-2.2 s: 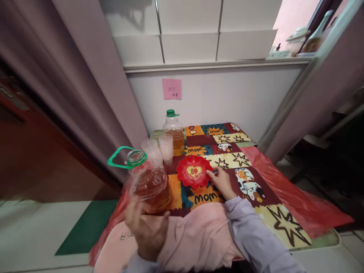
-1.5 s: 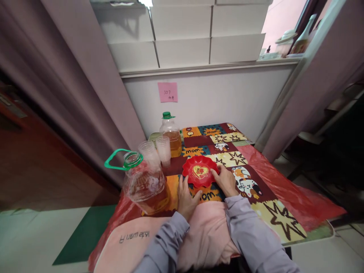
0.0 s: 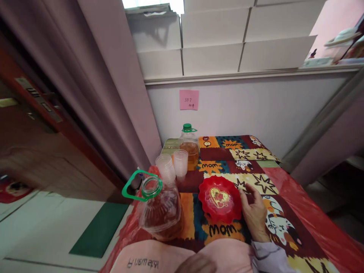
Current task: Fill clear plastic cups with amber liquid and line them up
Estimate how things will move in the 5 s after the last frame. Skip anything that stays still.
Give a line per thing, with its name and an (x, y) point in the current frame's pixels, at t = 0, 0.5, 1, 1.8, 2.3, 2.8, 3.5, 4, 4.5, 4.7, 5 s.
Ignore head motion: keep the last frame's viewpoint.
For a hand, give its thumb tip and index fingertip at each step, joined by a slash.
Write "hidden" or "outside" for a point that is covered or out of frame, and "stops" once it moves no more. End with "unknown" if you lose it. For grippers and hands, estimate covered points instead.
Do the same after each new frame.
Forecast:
stack of clear plastic cups: (167, 169) (167, 169) (169, 168) (181, 162) stops
stack of clear plastic cups: (181, 165) (183, 164) (185, 164) (197, 163) (196, 163) (198, 167) stops
single clear plastic cup: hidden hidden hidden hidden hidden (180, 154) (181, 145) (222, 196) (226, 197) stops

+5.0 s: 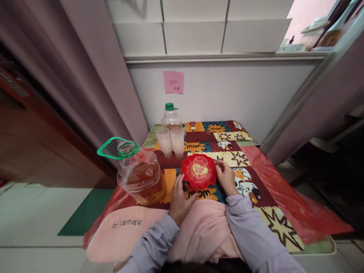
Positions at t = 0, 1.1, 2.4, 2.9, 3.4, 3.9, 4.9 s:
left hand: (194, 191)/(183, 175) (201, 188)/(187, 167) (204, 169)/(194, 153) (204, 170)/(197, 164) (198, 137)/(200, 159) (192, 137)/(201, 162) (175, 209)/(171, 210)
right hand: (217, 165)/(216, 163) (217, 164)/(217, 162) (210, 167)/(206, 165) (222, 158)/(220, 158) (221, 133)/(210, 155) (226, 135)/(213, 161) (182, 181)/(186, 193)

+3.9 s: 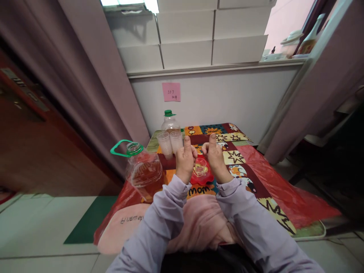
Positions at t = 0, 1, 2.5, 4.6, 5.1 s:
open juice jug with green handle: (146, 174) (146, 174) (157, 176) (159, 171) (161, 171)
left hand: (186, 136)/(196, 157) (175, 197)/(172, 198) (148, 180)/(152, 176) unknown
right hand: (213, 132)/(206, 156) (181, 174)/(185, 185) (154, 157)/(150, 146) (172, 160)/(174, 156) (175, 160)/(177, 155)

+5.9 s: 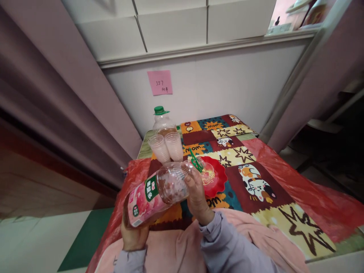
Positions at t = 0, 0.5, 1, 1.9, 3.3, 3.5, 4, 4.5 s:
left hand: (126, 201)/(136, 191) (129, 199)/(134, 190) (127, 199)/(133, 189) (129, 200)/(132, 190) (135, 199)/(132, 189) (136, 198)/(132, 189) (138, 198)/(132, 189) (134, 197)/(133, 188)

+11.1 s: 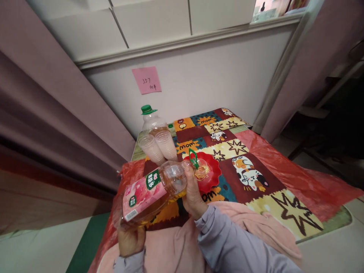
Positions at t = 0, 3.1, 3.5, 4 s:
left hand: (128, 202)/(127, 190) (132, 202)/(131, 192) (113, 213)/(135, 192) (134, 218)/(113, 193)
right hand: (188, 165)/(181, 162) (184, 170)/(183, 164) (179, 173)/(180, 165) (171, 178)/(175, 166)

